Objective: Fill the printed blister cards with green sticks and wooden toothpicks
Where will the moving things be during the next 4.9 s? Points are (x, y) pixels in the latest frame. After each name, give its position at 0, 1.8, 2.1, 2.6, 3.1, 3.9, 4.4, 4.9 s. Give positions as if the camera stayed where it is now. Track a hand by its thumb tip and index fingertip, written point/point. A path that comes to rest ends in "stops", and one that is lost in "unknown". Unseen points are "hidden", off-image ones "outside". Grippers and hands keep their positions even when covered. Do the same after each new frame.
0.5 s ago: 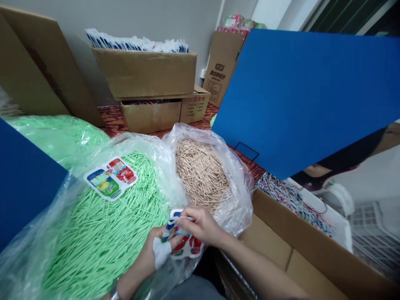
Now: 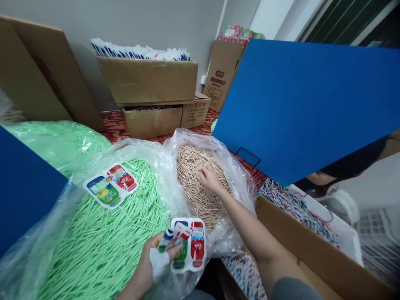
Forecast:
printed soda-can pouch: (174, 238) (175, 240) (172, 240) (170, 220) (155, 232) (156, 238) (161, 231) (150, 239)
bunch of tan sticks: hidden hidden hidden (196, 217) (211, 206) (196, 183) (185, 197) (161, 219)
left hand: (182, 247)/(180, 244) (183, 250)/(178, 253) (180, 246)/(176, 249) (181, 231)/(181, 206) (169, 234)/(168, 226) (169, 243)/(170, 237) (167, 236)/(164, 238) (159, 237)/(156, 242)
right hand: (199, 173)/(197, 172) (205, 178)/(205, 184) (205, 181)/(205, 185) (197, 219)/(197, 223) (205, 195)/(203, 200) (192, 182)/(190, 182) (188, 188)/(183, 190) (163, 216)/(157, 207)

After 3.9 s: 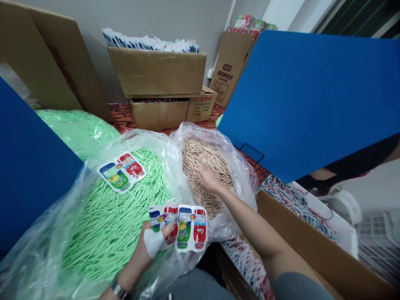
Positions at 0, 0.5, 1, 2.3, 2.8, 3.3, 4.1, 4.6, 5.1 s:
printed soda-can pouch: (163, 218) (167, 213) (159, 217) (112, 200) (118, 199) (105, 191) (133, 204) (129, 200) (128, 206)
bunch of tan sticks: (200, 174) (193, 180) (171, 198) hidden hidden hidden hidden hidden hidden
bunch of green sticks: hidden hidden hidden hidden (150, 220) (145, 212) (143, 174) hidden hidden
left hand: (176, 223)/(175, 219) (174, 218)/(170, 219) (166, 217)/(163, 221) (117, 211)/(104, 222) (121, 211)/(108, 223) (112, 209)/(103, 220) (136, 218)/(130, 225) (133, 220)/(127, 226) (130, 218)/(130, 210)
right hand: (196, 173)/(194, 173) (196, 172)/(191, 174) (173, 195)/(167, 188) (155, 230)/(155, 227) (150, 229)/(151, 227) (143, 215)/(143, 218) (139, 180)/(131, 184) (139, 192)/(133, 176) (142, 189)/(142, 188)

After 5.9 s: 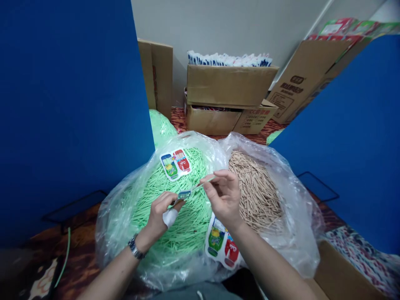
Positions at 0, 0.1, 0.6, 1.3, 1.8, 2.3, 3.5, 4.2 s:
printed soda-can pouch: (191, 191) (193, 195) (188, 203) (174, 163) stops
printed soda-can pouch: (224, 243) (224, 243) (224, 243) (224, 243) (234, 235) (244, 233) (236, 225) (238, 229)
left hand: (182, 203)/(182, 202) (184, 205)/(184, 204) (187, 212)/(188, 214) (172, 166)/(164, 158) (187, 187)/(184, 175) (223, 245)/(220, 214) (223, 241)/(220, 238) (226, 244)/(222, 239)
right hand: (207, 185)/(216, 174) (200, 192)/(205, 182) (188, 205)/(187, 204) (231, 227)/(229, 210) (234, 216)/(234, 218) (227, 227)/(228, 231) (236, 194)/(236, 193) (237, 192)/(234, 191)

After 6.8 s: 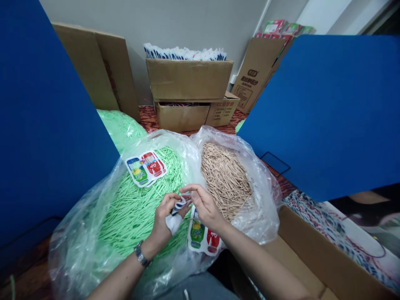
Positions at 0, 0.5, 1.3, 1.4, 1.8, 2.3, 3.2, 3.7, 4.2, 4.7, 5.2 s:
printed soda-can pouch: (182, 203) (188, 214) (156, 186) (149, 186) (140, 185) (131, 182) (139, 182) (150, 188) (133, 184) (134, 185) (147, 194)
bunch of green sticks: hidden hidden hidden hidden hidden hidden (160, 205) (162, 213) (158, 210) (154, 208) (170, 190)
left hand: (186, 207)/(185, 207) (185, 220)/(184, 211) (155, 202)/(147, 209) (149, 201)/(141, 207) (143, 196)/(133, 203) (134, 196)/(126, 204) (141, 196)/(131, 206) (152, 198)/(141, 208) (138, 197)/(128, 209) (139, 200)/(131, 208) (148, 207)/(140, 216)
right hand: (194, 193)/(184, 189) (190, 218)/(191, 208) (176, 198)/(173, 188) (187, 218)/(190, 212) (220, 195)/(218, 190) (163, 216)/(164, 214) (164, 211)/(167, 214) (156, 215)/(158, 222) unknown

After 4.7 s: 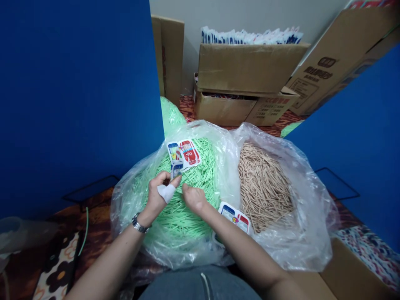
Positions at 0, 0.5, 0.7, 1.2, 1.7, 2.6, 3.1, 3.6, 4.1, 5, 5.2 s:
printed soda-can pouch: (177, 165) (186, 176) (194, 181) (196, 180) (192, 177) (198, 179) (197, 182) (195, 189) (199, 190) (202, 203) (201, 203)
bunch of green sticks: (186, 191) (212, 179) (222, 164) hidden hidden hidden hidden hidden hidden hidden hidden
left hand: (180, 179)/(172, 185) (186, 188)/(178, 194) (194, 195)/(187, 200) (193, 195)/(189, 197) (182, 182)/(184, 186) (192, 183)/(190, 178) (191, 184)/(189, 177) (197, 198)/(185, 166) (197, 200)/(197, 185) (200, 211)/(200, 186) (196, 210)/(200, 200)
right hand: (183, 192)/(184, 190) (213, 166)/(209, 168) (224, 160)/(216, 164) (211, 178)/(204, 164) (209, 169)/(207, 170) (211, 175)/(208, 176) (212, 177)/(210, 177) (210, 181)/(206, 181) (219, 188)/(215, 187) (223, 196)/(219, 195) (223, 197)/(220, 197)

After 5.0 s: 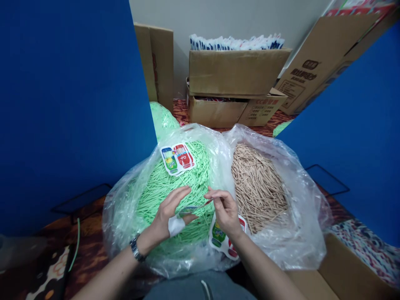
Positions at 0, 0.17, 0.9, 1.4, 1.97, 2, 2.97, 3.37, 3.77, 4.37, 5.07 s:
printed soda-can pouch: (196, 208) (194, 207) (193, 215) (189, 217) (187, 184) (185, 179) (183, 164) (182, 158) stops
printed soda-can pouch: (227, 236) (227, 236) (227, 236) (227, 236) (227, 236) (227, 236) (236, 227) (239, 225) (238, 224) (231, 219) (227, 213)
left hand: (193, 216)/(192, 191) (190, 215)/(193, 204) (189, 217)/(194, 211) (186, 216)/(192, 209) (184, 186)/(183, 182) (184, 181)/(183, 177) unknown
right hand: (215, 199)/(212, 198) (215, 200)/(212, 200) (200, 225)/(191, 224) (195, 221)/(190, 216) (219, 213)/(215, 200) (221, 213)/(217, 201) (240, 208)/(238, 206) (242, 207)/(240, 208) (239, 207)/(235, 208) (230, 209)/(227, 211) (230, 218)/(223, 212)

